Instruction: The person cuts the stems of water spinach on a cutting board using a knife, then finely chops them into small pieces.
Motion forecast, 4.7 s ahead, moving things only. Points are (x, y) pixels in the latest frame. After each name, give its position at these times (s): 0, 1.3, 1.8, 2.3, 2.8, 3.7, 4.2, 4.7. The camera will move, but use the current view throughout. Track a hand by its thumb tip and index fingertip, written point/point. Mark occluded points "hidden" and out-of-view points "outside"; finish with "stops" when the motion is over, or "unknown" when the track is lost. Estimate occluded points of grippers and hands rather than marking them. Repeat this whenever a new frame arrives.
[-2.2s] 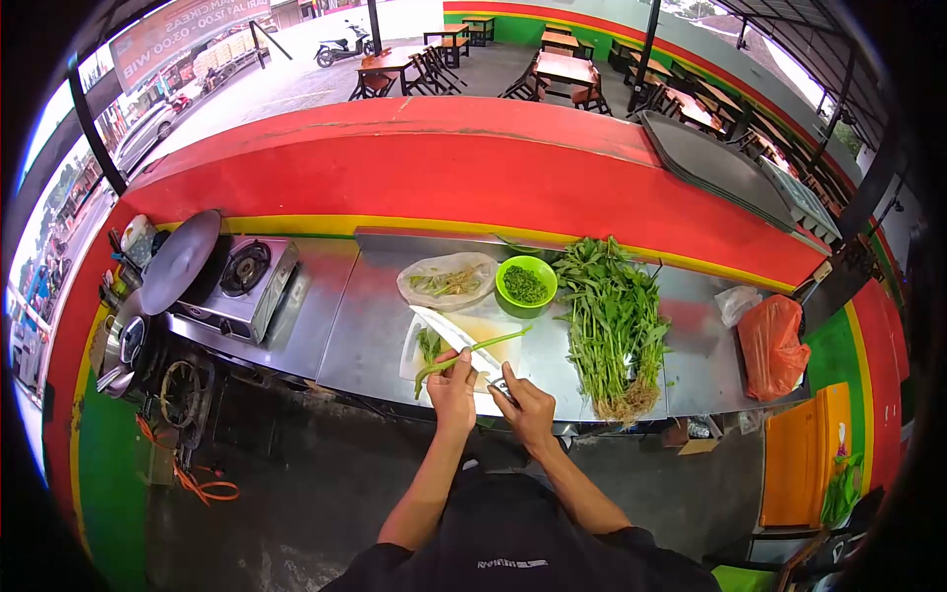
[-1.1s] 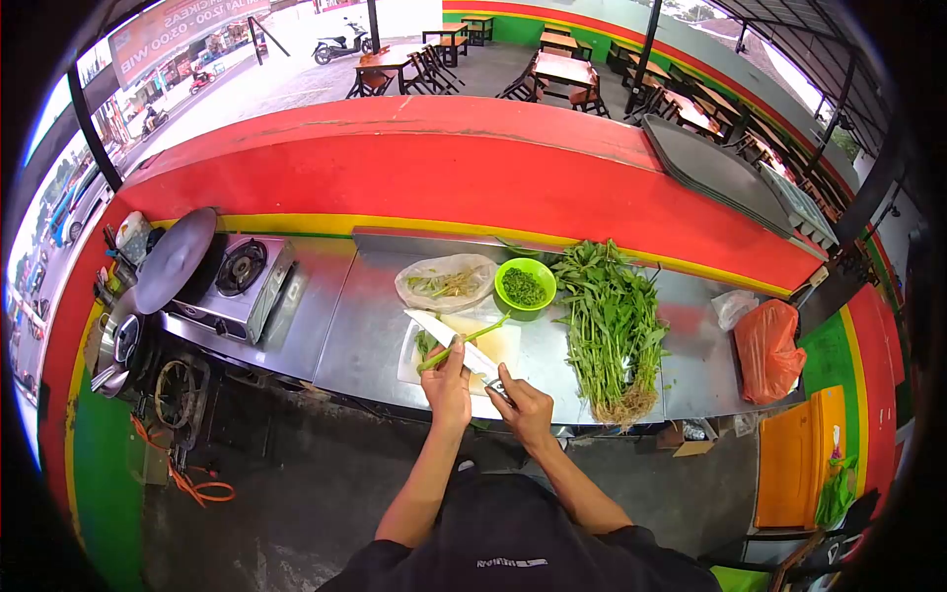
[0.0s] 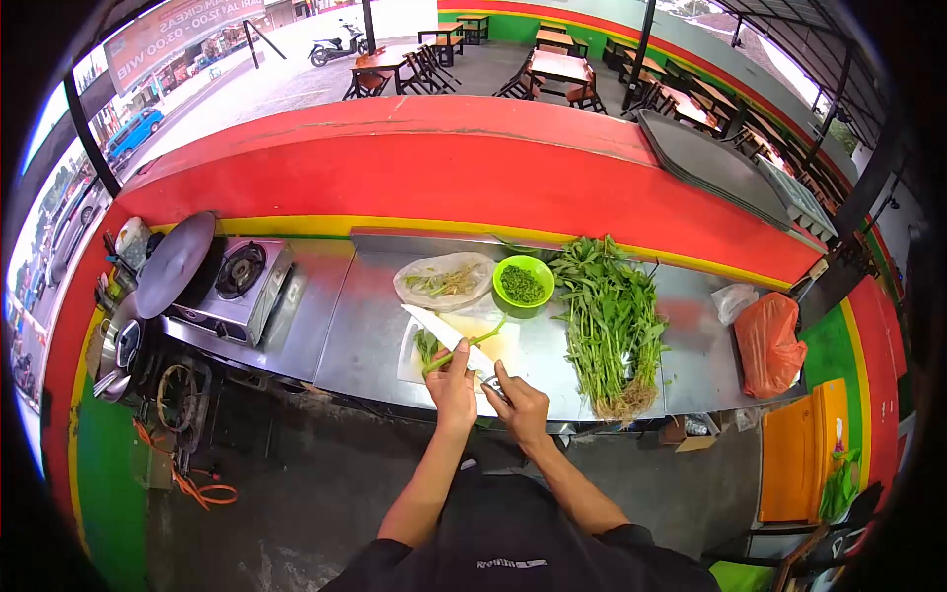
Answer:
large kitchen knife: (456, 342) (476, 343) (469, 347) (472, 346) (461, 352) (463, 360) hidden hidden
long water spinach stems: (460, 348) (453, 355) (453, 361) (454, 361) (448, 368) (439, 374) (439, 369) (432, 371)
left hand: (461, 342)/(456, 339) (454, 350)/(451, 346) (463, 352)/(451, 353) (471, 353)/(461, 348) (469, 356)/(456, 354) stops
right hand: (486, 387)/(496, 359) (503, 385)/(515, 356) (498, 388)/(509, 360) (503, 389)/(514, 361) (496, 395)/(504, 367) (498, 397)/(505, 370) unknown

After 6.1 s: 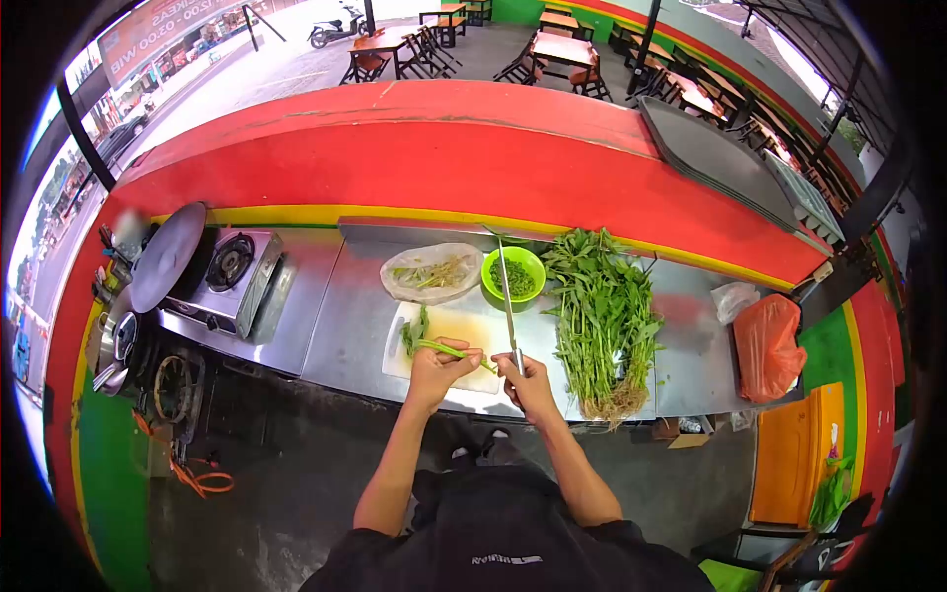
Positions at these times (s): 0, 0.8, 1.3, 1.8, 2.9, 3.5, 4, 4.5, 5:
large kitchen knife: (509, 308) (493, 274) (459, 227) (451, 297) (493, 327) (502, 360) (492, 362) stops
long water spinach stems: (448, 351) (431, 319) (388, 299) (390, 327) stops
short water spinach stem piece: hidden hidden (431, 275) (443, 336) (476, 346) (468, 336) (480, 338) stops
left hand: (476, 355)/(464, 342) (449, 302)/(444, 300) (393, 276)/(402, 281) (418, 352)/(420, 355) (479, 347)/(478, 334) (465, 338)/(469, 334) (466, 344)/(479, 334) stops
right hand: (500, 357)/(493, 359) (489, 313)/(488, 316) (455, 272)/(454, 275) (462, 326)/(465, 327) (494, 352)/(498, 355) (503, 383)/(511, 381) (495, 394)/(500, 376) (496, 387)/(500, 370) (497, 386)/(500, 370)

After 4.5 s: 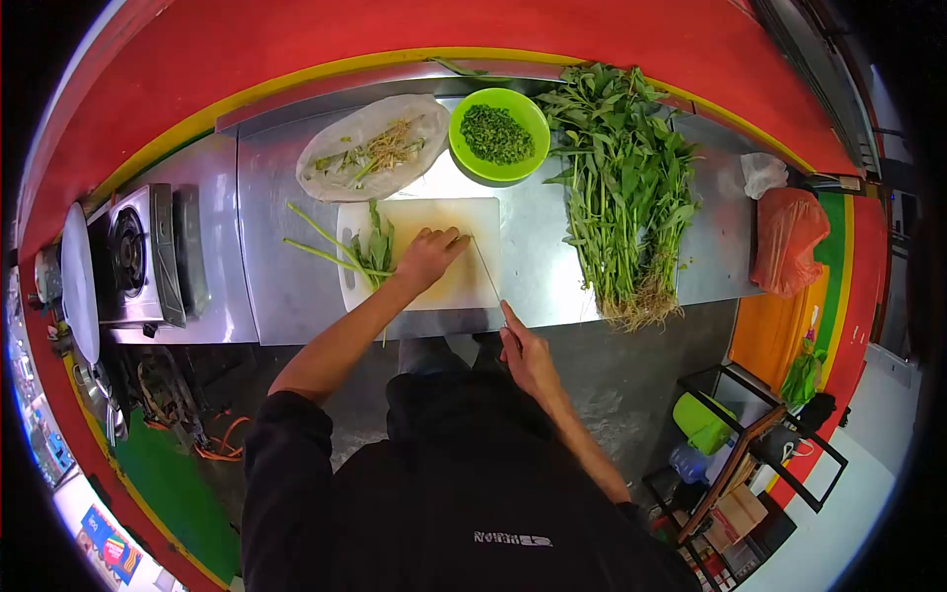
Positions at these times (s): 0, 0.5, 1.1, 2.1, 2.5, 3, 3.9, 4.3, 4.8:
large kitchen knife: (490, 280) (490, 279) (491, 279) (486, 272) (484, 264) (477, 254) stops
right hand: (503, 329)/(504, 299) (504, 327)/(503, 298) (506, 326)/(505, 298) (500, 313)/(501, 284) (496, 308)/(496, 279) (490, 298)/(491, 269) stops

